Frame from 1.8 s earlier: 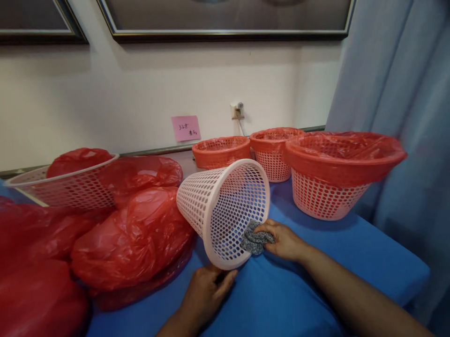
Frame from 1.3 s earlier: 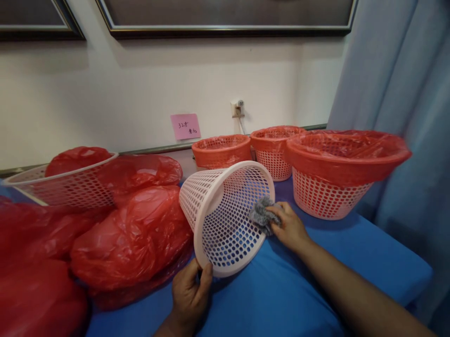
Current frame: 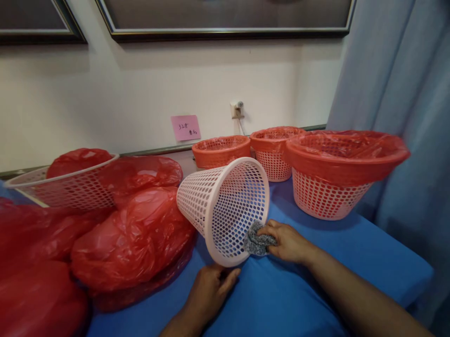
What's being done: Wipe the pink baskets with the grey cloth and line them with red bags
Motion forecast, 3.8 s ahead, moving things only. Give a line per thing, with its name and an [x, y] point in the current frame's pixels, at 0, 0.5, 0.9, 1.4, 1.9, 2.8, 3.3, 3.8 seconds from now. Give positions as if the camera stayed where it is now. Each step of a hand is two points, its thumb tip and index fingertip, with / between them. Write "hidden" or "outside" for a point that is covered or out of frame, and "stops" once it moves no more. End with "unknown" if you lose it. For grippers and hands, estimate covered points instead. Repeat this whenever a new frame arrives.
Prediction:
pink perforated basket: [227, 214] [227, 213] [223, 213] [226, 211] [216, 194] [238, 206] stops
grey cloth: [257, 240] [272, 201] [260, 240] [276, 210] [277, 219] [273, 226] [287, 234] [287, 234]
right hand: [273, 249]/[255, 237] [277, 213]/[273, 198] [275, 247]/[258, 235] [279, 212]/[278, 200] [279, 211]/[281, 206] [281, 220]/[278, 211] [267, 236]/[262, 233] [265, 244]/[260, 246]

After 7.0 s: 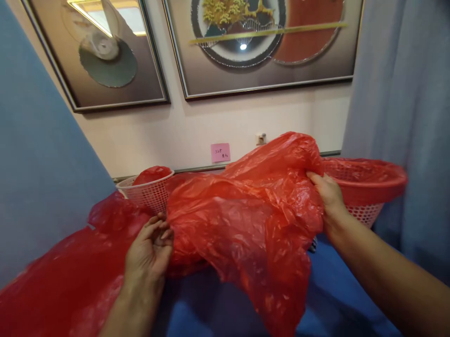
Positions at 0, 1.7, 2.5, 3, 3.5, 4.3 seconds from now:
red plastic bag: [250, 215] [239, 214] [247, 178] [246, 178] [244, 178] [251, 179]
left hand: [165, 223]/[158, 217] [186, 195]/[182, 190] [202, 178]/[197, 177] [205, 183]/[201, 177] [204, 181]/[194, 172] [213, 192]/[216, 181]
right hand: [304, 171]/[304, 168] [298, 183]/[303, 158] [299, 163]/[296, 164] [290, 194]/[276, 186] [294, 179]/[289, 181] [297, 189]/[293, 192]

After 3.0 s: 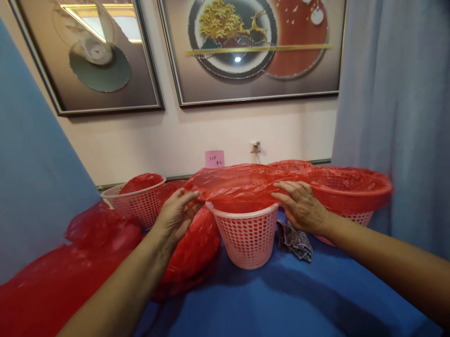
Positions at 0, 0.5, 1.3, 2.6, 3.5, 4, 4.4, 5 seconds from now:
pink perforated basket: [246, 234] [246, 234] [246, 234] [249, 238] [250, 239] [255, 240] stops
red plastic bag: [243, 187] [240, 188] [247, 188] [246, 200] [251, 198] stops
left hand: [201, 193]/[196, 186] [199, 191]/[189, 182] [208, 202]/[212, 191] [209, 233]/[214, 237] [215, 226]/[225, 212] [216, 214]/[223, 209] [218, 215]/[221, 216] [224, 207]/[219, 211]
right hand: [286, 204]/[272, 196] [290, 189]/[285, 190] [293, 199]/[289, 202] [293, 213]/[287, 217] [281, 209]/[275, 213] [291, 213]/[278, 204] [268, 219]/[263, 208] [280, 208]/[274, 206]

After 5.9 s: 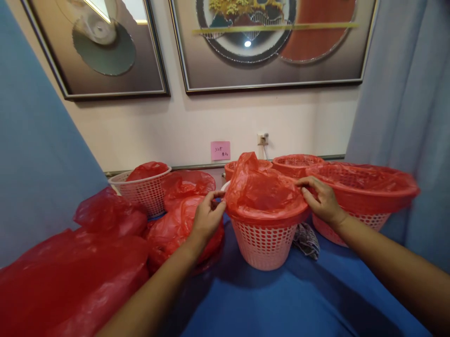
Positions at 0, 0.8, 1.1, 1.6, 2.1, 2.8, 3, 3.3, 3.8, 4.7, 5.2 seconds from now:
pink perforated basket: [264, 236] [263, 236] [262, 234] [262, 234] [259, 234] [257, 240] [257, 239] [258, 238] [258, 238] [256, 236] [254, 236]
red plastic bag: [266, 193] [266, 194] [260, 193] [261, 193] [261, 193] [259, 199] [257, 198] [258, 198] [261, 200] [256, 198] [255, 199]
left hand: [226, 203]/[225, 196] [238, 195]/[243, 198] [222, 211]/[226, 212] [240, 222]/[242, 224] [219, 206]/[215, 207] [221, 213]/[220, 211] [222, 211]/[219, 211] [222, 215]/[219, 216] [224, 205]/[227, 195] [239, 204]/[227, 214] [240, 185]/[234, 185]
right hand: [303, 190]/[297, 186] [267, 221]/[267, 211] [274, 218]/[280, 218] [284, 215]/[276, 203] [262, 216]/[264, 216] [272, 222]/[274, 215] [280, 224]/[280, 209] [288, 223]/[285, 221] [296, 236]/[290, 223] [284, 197]/[284, 205] [267, 212]/[275, 218]

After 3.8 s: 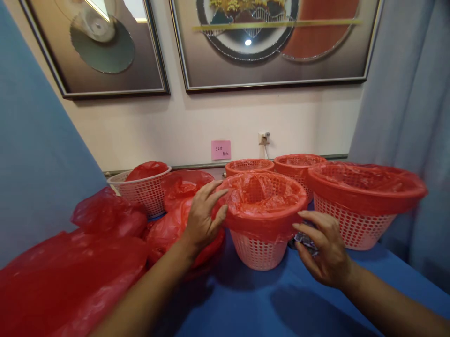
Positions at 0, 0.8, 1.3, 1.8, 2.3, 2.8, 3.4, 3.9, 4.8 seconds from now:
pink perforated basket: [261, 241] [258, 238] [256, 238] [255, 237] [253, 239] [253, 235] [253, 235] [257, 224] [259, 215]
red plastic bag: [263, 200] [258, 199] [256, 199] [256, 198] [252, 199] [252, 198] [252, 198] [251, 194] [243, 186]
left hand: [225, 205]/[228, 196] [240, 204]/[228, 215] [241, 185]/[235, 185] [226, 192]/[230, 189] [225, 218]/[209, 197] unknown
right hand: [299, 239]/[293, 225] [287, 197]/[287, 206] [269, 213]/[278, 219] [274, 212]/[280, 213] [277, 221]/[291, 193] [285, 223]/[302, 199] [285, 231]/[290, 210] [294, 263]/[286, 241] [325, 244]/[321, 224]

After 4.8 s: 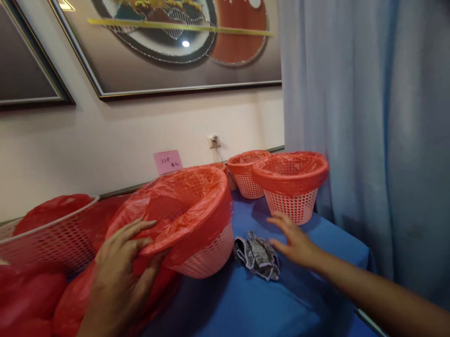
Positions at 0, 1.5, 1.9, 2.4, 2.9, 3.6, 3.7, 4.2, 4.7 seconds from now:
pink perforated basket: [193, 242] [213, 215] [234, 214] [230, 192] [237, 208] [236, 217] stops
grey cloth: [257, 256] [257, 256] [257, 256] [257, 256] [257, 256] [259, 277] [259, 277] [258, 276] [255, 285]
red plastic bag: [176, 212] [189, 185] [217, 183] [213, 165] [226, 181] [229, 187] [228, 189] [227, 193] [227, 193]
pink basket with red liner: [290, 186] [278, 191] [293, 185] stops
left hand: [163, 247]/[158, 245] [168, 220]/[156, 226] [198, 213]/[188, 215] [203, 195]/[190, 197] [223, 196]/[216, 197] [226, 208]/[222, 206] [226, 209]/[222, 207] [219, 237]/[218, 220] [205, 282]/[212, 279]
right hand: [273, 240]/[266, 222] [290, 182]/[291, 182] [298, 180]/[298, 178] [310, 189]/[305, 175] [273, 251]/[267, 233] [274, 282]/[263, 280] [274, 281]/[265, 278] [276, 281]/[268, 277] [265, 271]/[264, 261]

